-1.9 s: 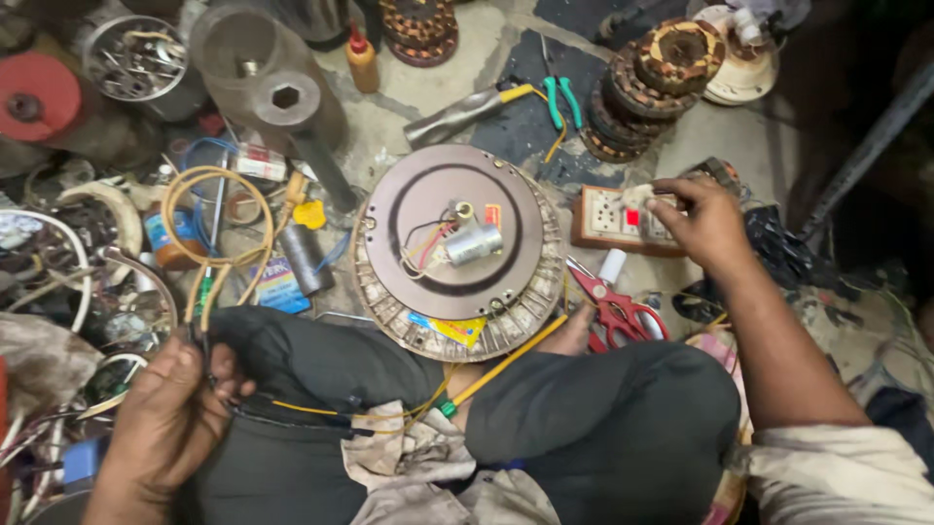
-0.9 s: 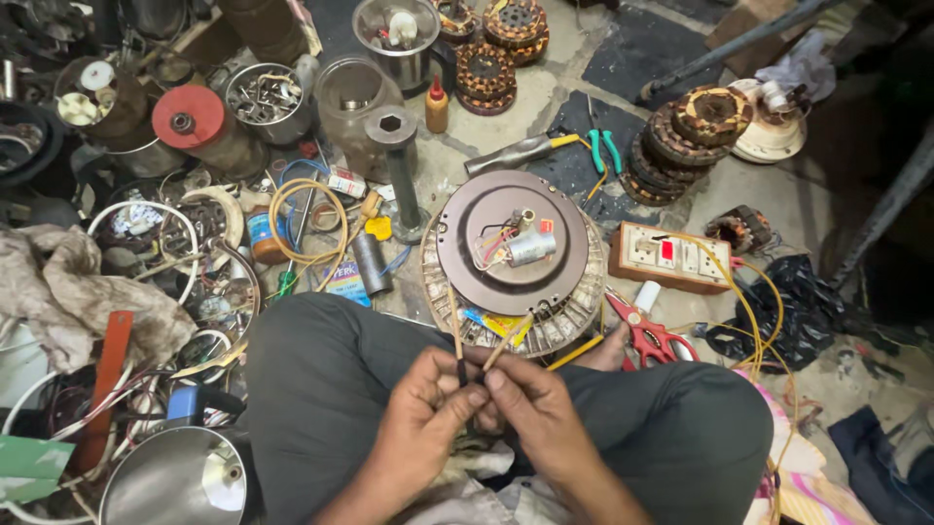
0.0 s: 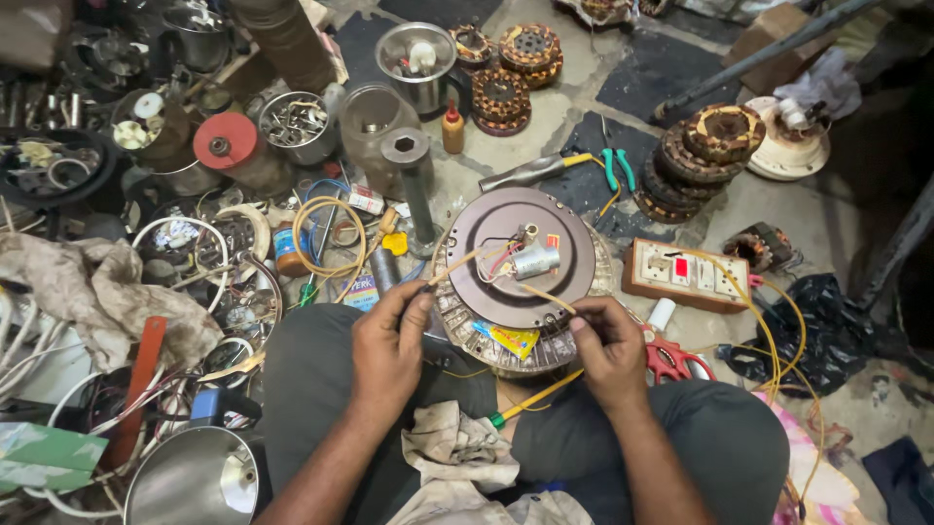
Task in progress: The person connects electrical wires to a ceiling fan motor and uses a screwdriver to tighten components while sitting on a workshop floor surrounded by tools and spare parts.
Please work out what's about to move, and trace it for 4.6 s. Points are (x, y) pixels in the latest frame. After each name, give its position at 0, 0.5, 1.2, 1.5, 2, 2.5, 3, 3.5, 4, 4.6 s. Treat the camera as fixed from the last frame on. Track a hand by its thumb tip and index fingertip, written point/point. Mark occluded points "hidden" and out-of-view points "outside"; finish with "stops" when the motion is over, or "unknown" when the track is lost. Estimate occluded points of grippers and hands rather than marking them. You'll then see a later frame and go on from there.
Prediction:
yellow test lead probe: (452, 267) (446, 260) (425, 261) (416, 258) (420, 262) (418, 252) (464, 231) (448, 231) (456, 232) (433, 255)
yellow test lead probe: (546, 296) (523, 299) (538, 319) (537, 328) (547, 300) (549, 295) (542, 233) (527, 221) (516, 225) (679, 291)
left hand: (427, 298)/(428, 287) (420, 291)/(420, 282) (402, 299)/(403, 289) (395, 299)/(395, 288) (396, 302)/(395, 286) (394, 286)/(394, 272) (442, 253)/(442, 243) (428, 254)/(429, 244) (438, 251)/(437, 244) (414, 277)/(412, 263)
right hand: (577, 321)/(572, 310) (556, 321)/(552, 307) (570, 339)/(567, 331) (573, 349)/(570, 342) (580, 335)/(575, 321) (582, 335)/(578, 317) (567, 279)/(563, 255) (546, 259)/(545, 237) (537, 261)/(537, 238) (692, 333)/(693, 314)

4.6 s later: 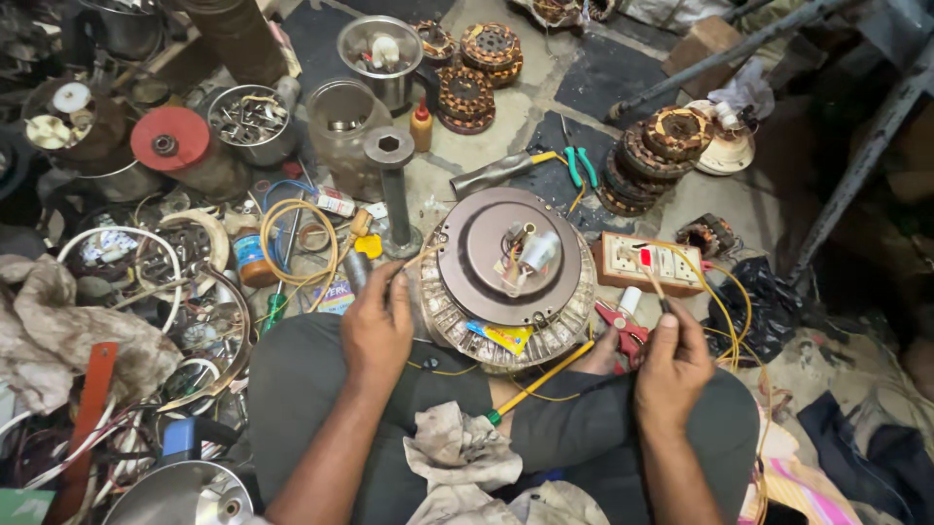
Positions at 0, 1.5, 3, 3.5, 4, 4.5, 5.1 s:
brown ceiling fan motor: (509, 255) (509, 255) (509, 255) (509, 255) (509, 255) (527, 274) (512, 263)
silver cylindrical capacitor: (539, 251) (539, 251) (539, 251) (539, 251) (539, 251) (539, 251) (521, 264)
yellow test lead probe: (419, 257) (423, 248) (352, 276) (381, 273) (392, 282) hidden hidden
yellow test lead probe: (654, 281) (515, 210) (377, 273) (386, 288) (401, 296) hidden hidden
white electrical plug: (667, 261) (667, 261) hidden (668, 231) (682, 250) stops
left hand: (401, 280)/(397, 265) (410, 274)/(407, 252) (362, 310)/(368, 315) (374, 314)/(375, 302) (403, 314)/(371, 273) (479, 303)/(453, 253) (455, 299)/(437, 257)
right hand: (669, 319)/(667, 302) (566, 233)/(560, 213) (645, 254)/(651, 237) (669, 239)/(685, 229) (625, 297)/(619, 283) outside (536, 278)/(548, 261)

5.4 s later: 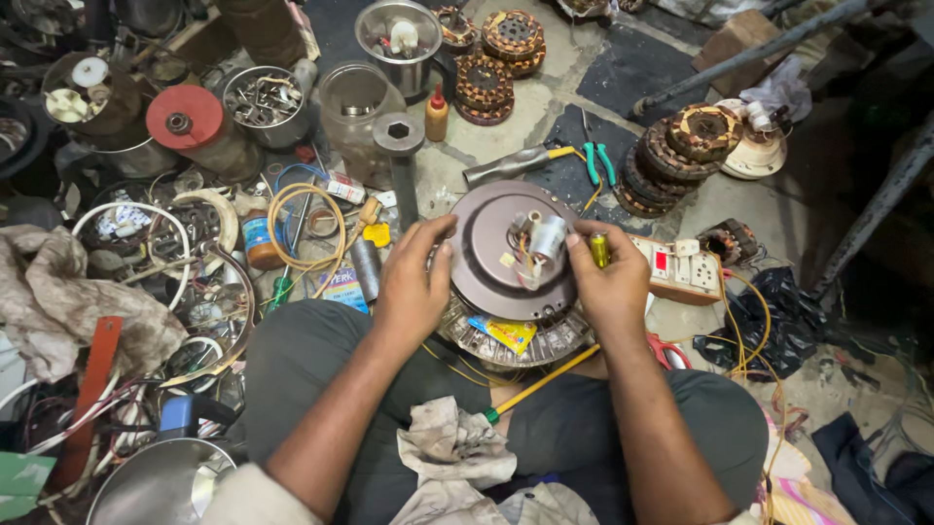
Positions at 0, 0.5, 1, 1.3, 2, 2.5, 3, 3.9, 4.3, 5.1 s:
brown ceiling fan motor: (514, 249) (515, 247) (522, 247) (522, 247) (527, 239) (531, 237) (533, 240) (533, 242) (539, 248) (542, 265)
silver cylindrical capacitor: (549, 236) (545, 219) (549, 209) (549, 209) (549, 209) (549, 209) (548, 204) (545, 209) hidden hidden
small yellow screwdriver: (598, 249) (636, 288) (612, 298) (592, 292) (571, 264) (572, 261) (575, 256) (578, 254) (648, 287) (598, 262)
left hand: (446, 249)/(451, 218) (513, 245)/(522, 214) (591, 274)/(591, 247) (570, 266)/(566, 245) (508, 239)/(511, 210) (529, 264)/(527, 252) (513, 241)/(543, 176) (538, 247)/(542, 188) (549, 203)/(532, 187) (546, 196)/(530, 204)
right hand: (571, 238)/(577, 228) (607, 273)/(611, 262) (588, 276)/(597, 260) (569, 271)/(576, 256) (541, 255)/(542, 246) (543, 258)/(546, 251) (549, 247)/(552, 240) (551, 244)/(555, 228) (631, 268)/(622, 265) (599, 263)/(603, 244)

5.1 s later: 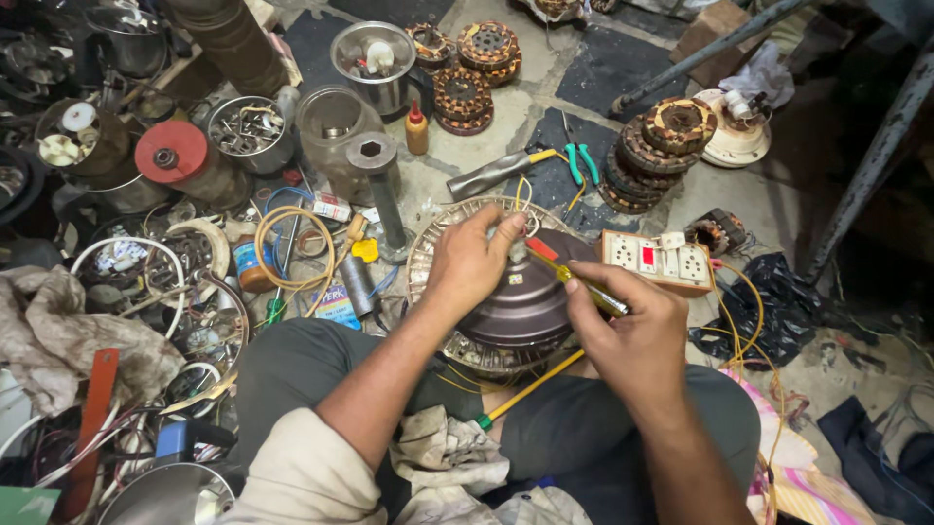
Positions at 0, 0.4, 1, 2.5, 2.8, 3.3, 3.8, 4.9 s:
small yellow screwdriver: (572, 281) (572, 276) (579, 269) (555, 230) (547, 229) (537, 239) (525, 239) (541, 239)
right hand: (573, 282)/(576, 262) (577, 282)/(580, 262) (580, 276)/(579, 254) (541, 243)/(544, 229) (536, 243)/(538, 227) (532, 251)/(531, 233) stops

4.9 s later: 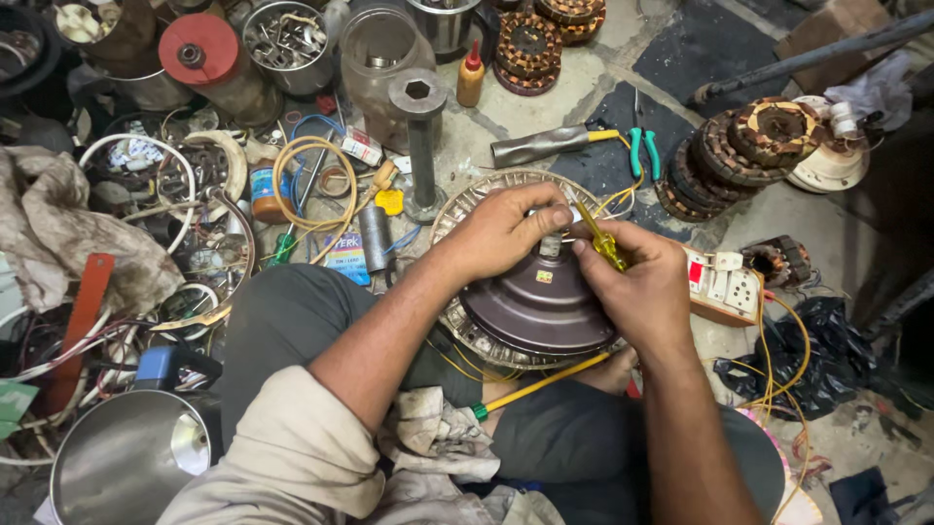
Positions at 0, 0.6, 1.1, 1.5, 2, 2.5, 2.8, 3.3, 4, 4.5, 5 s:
brown ceiling fan motor: (543, 287) (541, 288) (540, 286) (538, 285) (549, 272) (555, 265) (548, 262) (543, 260) stops
small yellow screwdriver: (598, 236) (591, 237) (584, 227) (638, 263) (646, 270) (633, 277) (602, 308) (593, 299) (588, 296) (596, 294) (586, 279)
left hand: (567, 217)/(563, 214) (562, 218)/(558, 217) (563, 217)/(563, 207) (560, 217)/(553, 217) (562, 233)/(540, 221) (554, 279)/(603, 214) (539, 273)/(589, 227) (540, 268)/(581, 229) (537, 271)/(576, 231) stops
right hand: (577, 247)/(580, 230) (570, 241)/(579, 228) (565, 242)/(572, 226) (610, 257)/(621, 236) (614, 278)/(619, 260) (629, 297)/(633, 267) (593, 310)/(606, 281) (583, 304)/(593, 275) (584, 309)/(589, 279) (586, 302)/(592, 272) (582, 303)/(586, 276)

